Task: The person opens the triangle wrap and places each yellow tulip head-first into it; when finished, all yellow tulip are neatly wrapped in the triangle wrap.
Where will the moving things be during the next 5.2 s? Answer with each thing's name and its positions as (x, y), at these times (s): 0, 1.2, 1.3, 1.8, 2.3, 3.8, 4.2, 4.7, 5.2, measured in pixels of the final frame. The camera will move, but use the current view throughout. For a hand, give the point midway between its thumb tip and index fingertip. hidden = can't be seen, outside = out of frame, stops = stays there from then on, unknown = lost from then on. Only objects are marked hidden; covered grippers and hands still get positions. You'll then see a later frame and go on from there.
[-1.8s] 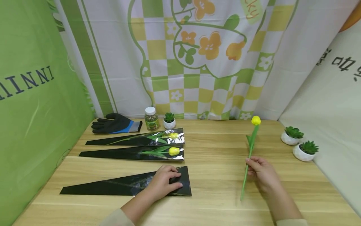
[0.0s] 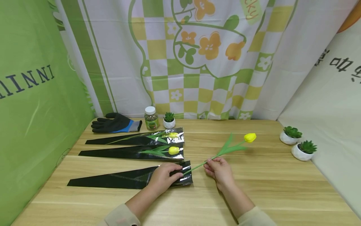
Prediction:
yellow tulip with green stem: (222, 153) (210, 162) (209, 162) (208, 162) (209, 162) (200, 171) (196, 172) stops
right hand: (211, 159) (200, 168) (200, 168) (206, 164) (213, 156) (201, 172) (198, 172) (212, 163) (226, 166)

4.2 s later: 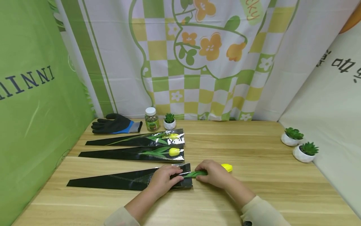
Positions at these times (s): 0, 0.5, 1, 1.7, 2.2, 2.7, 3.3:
yellow tulip with green stem: (197, 173) (196, 174) (196, 175) (187, 176) (185, 176) (184, 176) hidden
right hand: (198, 174) (212, 165) (226, 167) (212, 171) (198, 173) (192, 175) unknown

